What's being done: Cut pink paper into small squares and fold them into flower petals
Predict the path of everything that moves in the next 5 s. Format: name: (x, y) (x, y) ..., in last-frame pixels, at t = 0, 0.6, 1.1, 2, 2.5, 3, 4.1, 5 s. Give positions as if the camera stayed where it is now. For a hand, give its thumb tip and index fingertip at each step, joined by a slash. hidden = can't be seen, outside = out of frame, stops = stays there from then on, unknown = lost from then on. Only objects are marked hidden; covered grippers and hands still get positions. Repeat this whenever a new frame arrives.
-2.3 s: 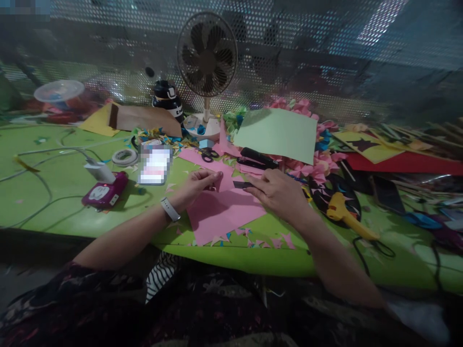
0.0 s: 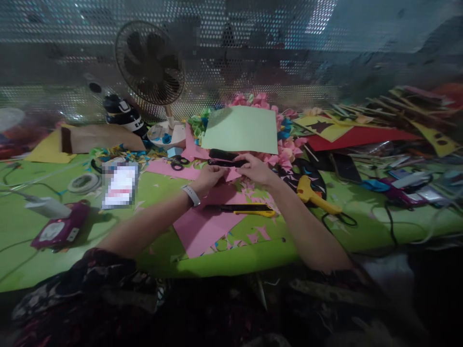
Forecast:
yellow and black utility knife: (247, 209) (247, 209) (247, 209) (257, 187) (266, 188) stops
pink paper sheet: (208, 222) (209, 227) (202, 227) (201, 223) (204, 217) (204, 215) (202, 205) (201, 208)
left hand: (234, 167)/(224, 177) (226, 209)/(231, 201) (215, 218)/(225, 199) (201, 224)/(219, 211) (169, 245)/(187, 217) (178, 251)/(192, 217) (167, 207)/(167, 198) (169, 210)/(162, 220)
right hand: (236, 170)/(233, 162) (234, 175)/(235, 172) (230, 194)/(234, 189) (252, 197)/(253, 188) (224, 239)/(218, 221) (224, 234)/(221, 224) (214, 202)/(232, 205) (218, 208)/(226, 212)

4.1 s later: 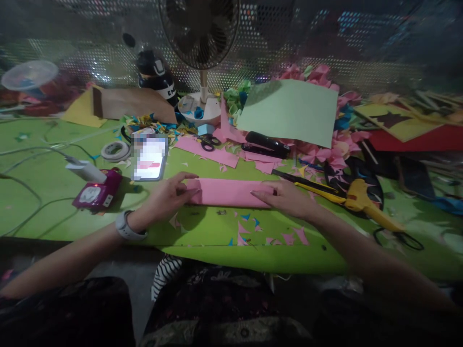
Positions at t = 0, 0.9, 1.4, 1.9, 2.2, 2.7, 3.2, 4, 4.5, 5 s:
left hand: (199, 190)/(197, 180) (200, 193)/(190, 202) (200, 193)/(188, 201) (211, 215)/(231, 197) (234, 243)/(241, 206) (234, 245)/(240, 207) (234, 244)/(242, 208) (235, 247)/(242, 208) (235, 250)/(237, 209) (235, 251)/(236, 204)
right hand: (250, 193)/(270, 200) (253, 201)/(259, 205) (257, 199)/(267, 211) (258, 198)/(265, 206) (259, 198)/(266, 207) (262, 196)/(268, 208) (263, 197)/(271, 208) (271, 193)/(271, 198) (238, 255)/(231, 207) (238, 259)/(235, 205)

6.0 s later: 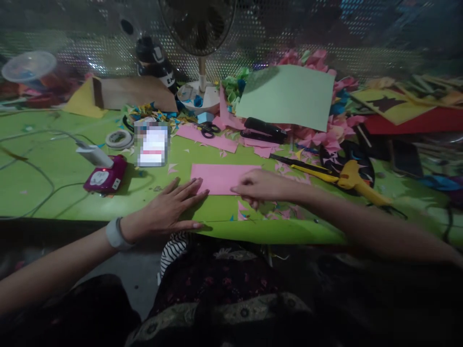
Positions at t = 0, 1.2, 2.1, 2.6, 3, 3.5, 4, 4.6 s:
yellow and black utility knife: (307, 168) (307, 168) (307, 168) (307, 168) (307, 168) (298, 163) (280, 171) (274, 180)
pink paper sheet: (224, 179) (227, 180) (228, 181) (220, 176) (212, 169) stops
left hand: (200, 228)/(209, 191) (200, 222)/(208, 191) (216, 198)/(196, 204) (189, 170)/(177, 180) (227, 179)/(225, 160) (229, 180)/(226, 160) (229, 181)/(228, 159) (228, 180)/(234, 168)
right hand: (231, 189)/(244, 200) (248, 191)/(264, 197) (240, 196)/(255, 199) (231, 188)/(243, 191) (250, 176)/(254, 179) (296, 172)/(296, 164) (280, 180)/(276, 172) (270, 187)/(262, 179)

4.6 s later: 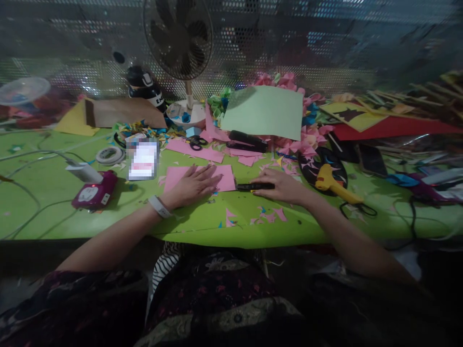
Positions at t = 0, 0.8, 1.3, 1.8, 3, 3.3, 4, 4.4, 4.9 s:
yellow and black utility knife: (258, 186) (257, 190) (251, 192) (251, 190) (244, 192) (240, 193) (235, 195) (225, 192) (221, 194)
pink paper sheet: (201, 178) (201, 179) (201, 179) (204, 178) (212, 177) (212, 177) (211, 178) (207, 177) (207, 178)
right hand: (254, 192)/(248, 185) (252, 196)/(246, 189) (249, 197)/(242, 190) (251, 195)/(245, 188) (246, 196)/(240, 188) (242, 198)/(237, 190) (238, 199)/(233, 191) (228, 197)/(228, 191) (224, 199)/(224, 194)

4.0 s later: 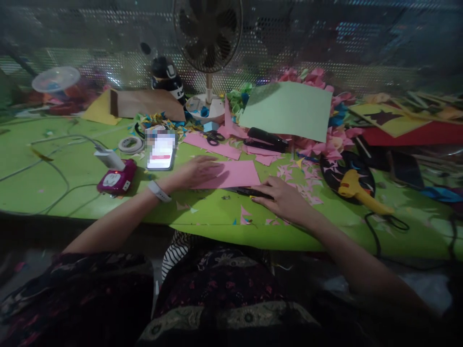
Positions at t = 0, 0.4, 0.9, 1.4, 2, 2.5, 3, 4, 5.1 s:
yellow and black utility knife: (253, 193) (243, 189) (240, 190) (231, 189) (241, 191) (220, 189) (219, 204) (310, 184) (310, 184)
pink paper sheet: (227, 174) (223, 173) (223, 174) (222, 173) (223, 173) (223, 171) (225, 173) (227, 174) (217, 176)
left hand: (213, 176)/(219, 170) (206, 177)/(202, 176) (205, 177)/(202, 176) (205, 176)/(202, 175) (205, 177)/(202, 176) (205, 177)/(203, 176) (206, 178)/(204, 175) (209, 187)/(215, 171) (202, 165)/(199, 147)
right hand: (254, 197)/(249, 189) (243, 195)/(243, 188) (240, 196)/(239, 191) (232, 196)/(233, 192) (238, 197)/(238, 193) (219, 196)/(219, 189) (227, 207)/(224, 201) (240, 182)/(242, 173) (228, 177)/(222, 156)

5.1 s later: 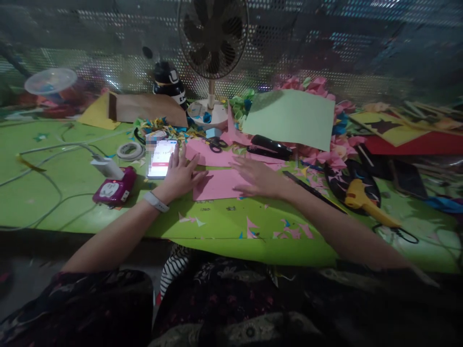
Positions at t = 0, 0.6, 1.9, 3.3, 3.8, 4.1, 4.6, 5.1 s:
pink paper sheet: (220, 185) (234, 187) (241, 188) (237, 186) stops
left hand: (205, 173)/(201, 154) (220, 192)/(226, 172) (243, 232)/(246, 189) (241, 230)/(244, 194) (239, 228)/(243, 194) (238, 228)/(244, 193) (237, 228)/(246, 191) (238, 227)/(248, 189)
right hand: (232, 187)/(226, 164) (252, 199)/(245, 194) (249, 216)/(245, 193) (246, 218)/(242, 188) (246, 219)/(241, 190) (246, 219)/(242, 193) (246, 217)/(242, 194) (244, 222)/(241, 194)

